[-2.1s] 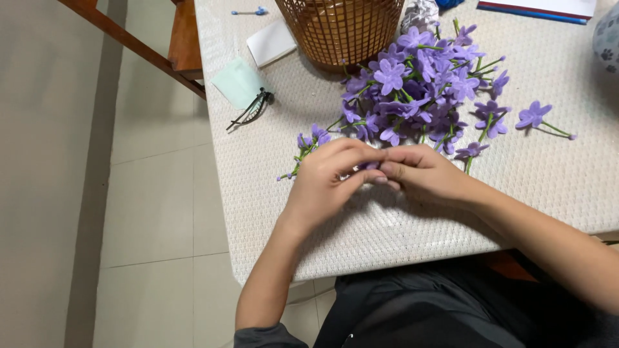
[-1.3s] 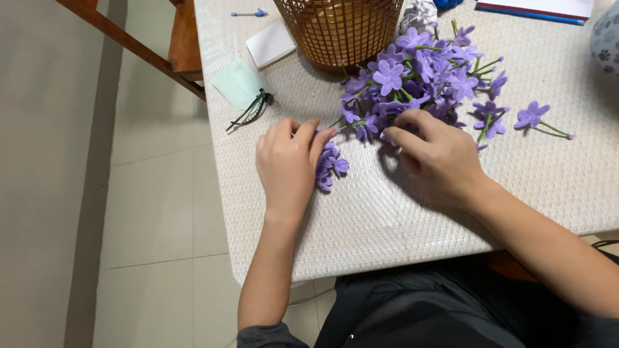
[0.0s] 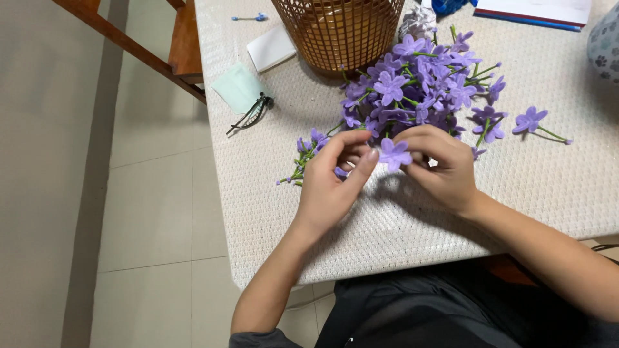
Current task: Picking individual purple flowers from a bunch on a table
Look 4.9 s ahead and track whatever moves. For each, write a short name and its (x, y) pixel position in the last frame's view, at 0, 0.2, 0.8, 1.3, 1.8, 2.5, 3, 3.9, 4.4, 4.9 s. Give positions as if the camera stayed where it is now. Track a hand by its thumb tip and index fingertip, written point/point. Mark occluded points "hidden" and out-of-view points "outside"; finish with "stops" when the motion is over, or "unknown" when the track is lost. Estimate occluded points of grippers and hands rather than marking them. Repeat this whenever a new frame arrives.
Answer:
purple flower with green stem: (394, 155) (389, 163) (385, 161) (383, 161) (385, 165) (382, 174) (383, 150) (378, 148) (374, 148) (377, 144)
left hand: (376, 155)/(369, 135) (383, 163)/(377, 142) (377, 153)/(380, 159) (364, 146)/(374, 150) (385, 167)/(376, 177) (382, 172)/(379, 172) (390, 165)/(387, 162) (373, 152)/(374, 154) (376, 162)/(377, 162) (368, 158)/(374, 154)
right hand: (393, 153)/(391, 147) (393, 156)/(383, 152) (388, 159)/(387, 157) (391, 154)/(382, 151) (391, 163)/(380, 160) (390, 171)/(375, 167) (382, 156)/(387, 148) (383, 151)/(385, 147) (383, 151)/(380, 152) (382, 148)/(386, 144)

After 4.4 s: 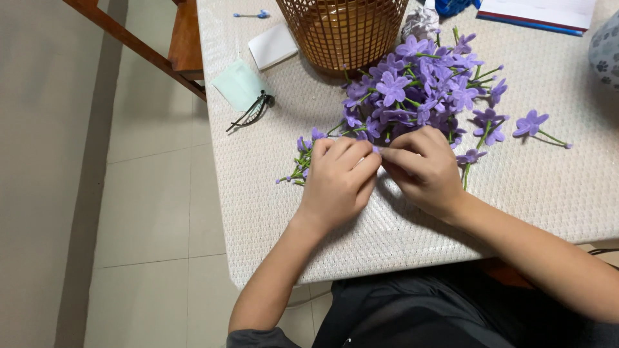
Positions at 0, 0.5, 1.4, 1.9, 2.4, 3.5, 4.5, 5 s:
purple flower with green stem: (376, 150) (379, 145) (378, 158) (375, 154) (375, 162) (375, 174) (374, 158) (369, 163)
left hand: (377, 163)/(379, 164) (370, 160)/(376, 156) (373, 156)/(363, 166) (368, 151)/(364, 161) (370, 154)/(363, 167) (373, 164)/(368, 164) (374, 163)/(370, 168) (378, 170)/(379, 154)
right hand: (385, 153)/(381, 154) (383, 150)/(387, 146) (383, 155)/(383, 161) (382, 155)/(383, 153) (377, 164)/(377, 163) (380, 171)/(370, 176) (383, 160)/(376, 158) (376, 167)/(370, 159)

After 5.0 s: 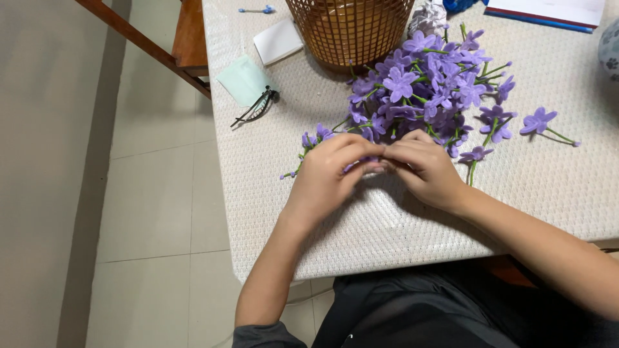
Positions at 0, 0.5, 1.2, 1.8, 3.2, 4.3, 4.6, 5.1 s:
purple flower with green stem: (375, 159) (379, 150) (380, 152) (388, 166) hidden hidden hidden hidden
purple flower with green stem: hidden hidden hidden hidden (415, 132) (403, 140) (400, 152) (394, 156)
left hand: (384, 166)/(385, 150) (379, 159)/(374, 154) (383, 163)/(377, 152) (399, 173)/(396, 149) (374, 146)/(369, 117) (392, 155)/(386, 134) (396, 160)/(389, 159) (389, 152)/(386, 152)
right hand: (381, 163)/(375, 155) (381, 163)/(375, 153) (382, 160)/(376, 154) (384, 160)/(383, 156) (424, 128)/(430, 123) (407, 146)/(406, 129) (400, 157)/(398, 142) (396, 152)/(393, 151)

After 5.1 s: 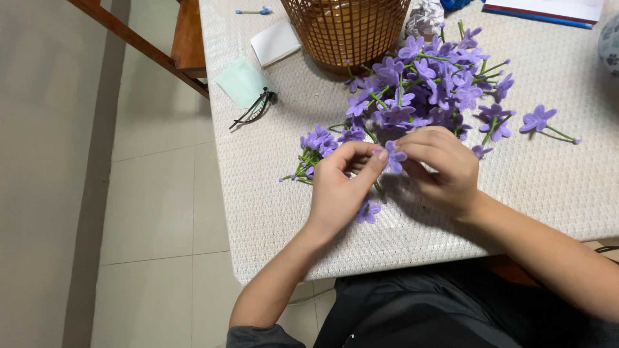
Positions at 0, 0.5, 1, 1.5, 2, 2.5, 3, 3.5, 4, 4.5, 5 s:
purple flower with green stem: (392, 158) (390, 163) (388, 161) (393, 158) (391, 168) (390, 159) (391, 153) (396, 147) (388, 160) (385, 164) (380, 161)
left hand: (386, 154)/(383, 153) (379, 159)/(378, 174) (378, 155)/(377, 165) (374, 148)/(376, 146) (386, 160)/(382, 158) (387, 163)/(389, 150) (378, 164)/(389, 161) (380, 151)/(386, 139) (387, 158)/(379, 169) (382, 155)/(380, 150) (374, 160)/(367, 170)
right hand: (393, 154)/(390, 153) (393, 155)/(389, 158) (396, 157)/(388, 156) (402, 154)/(394, 155) (397, 167)/(387, 162) (391, 164)/(396, 164) (389, 160)/(396, 162) (394, 151)/(403, 152) (385, 164)/(391, 166) (390, 163)/(384, 166) (387, 164)/(379, 166)

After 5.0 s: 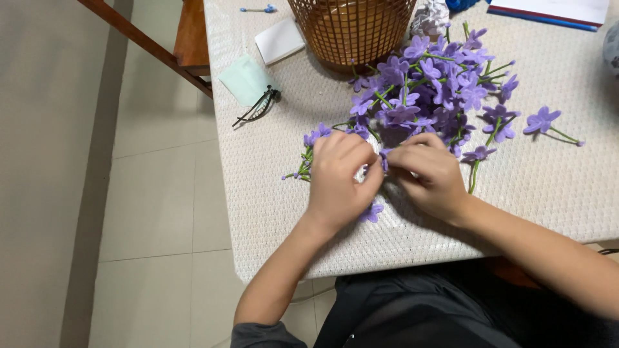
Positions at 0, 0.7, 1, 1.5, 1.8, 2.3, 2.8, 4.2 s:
left hand: (379, 159)/(371, 169) (383, 167)/(377, 166) (386, 166)/(379, 171) (386, 169)/(384, 169) (373, 158)/(381, 159) (406, 182)/(389, 116) (390, 173)/(390, 140) (394, 166)/(393, 163)
right hand: (391, 164)/(384, 165) (394, 159)/(393, 161) (394, 158)/(391, 163) (393, 161)/(388, 165) (385, 163)/(383, 164) (396, 160)/(394, 154) (389, 162)/(384, 159) (392, 160)/(393, 148)

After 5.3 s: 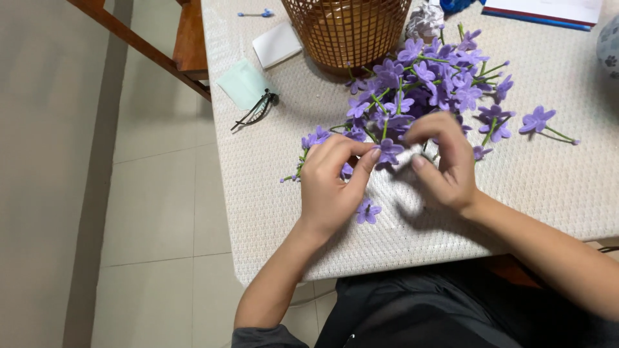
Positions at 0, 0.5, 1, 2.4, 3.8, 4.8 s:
left hand: (376, 150)/(376, 149) (379, 153)/(380, 162) (372, 141)/(376, 142) (380, 152)/(376, 155) (380, 152)/(373, 160) (381, 151)/(381, 150)
right hand: (413, 155)/(405, 139) (384, 162)/(388, 168) (393, 157)/(400, 165) (387, 161)/(390, 167) (396, 154)/(393, 156) (388, 163)/(387, 160)

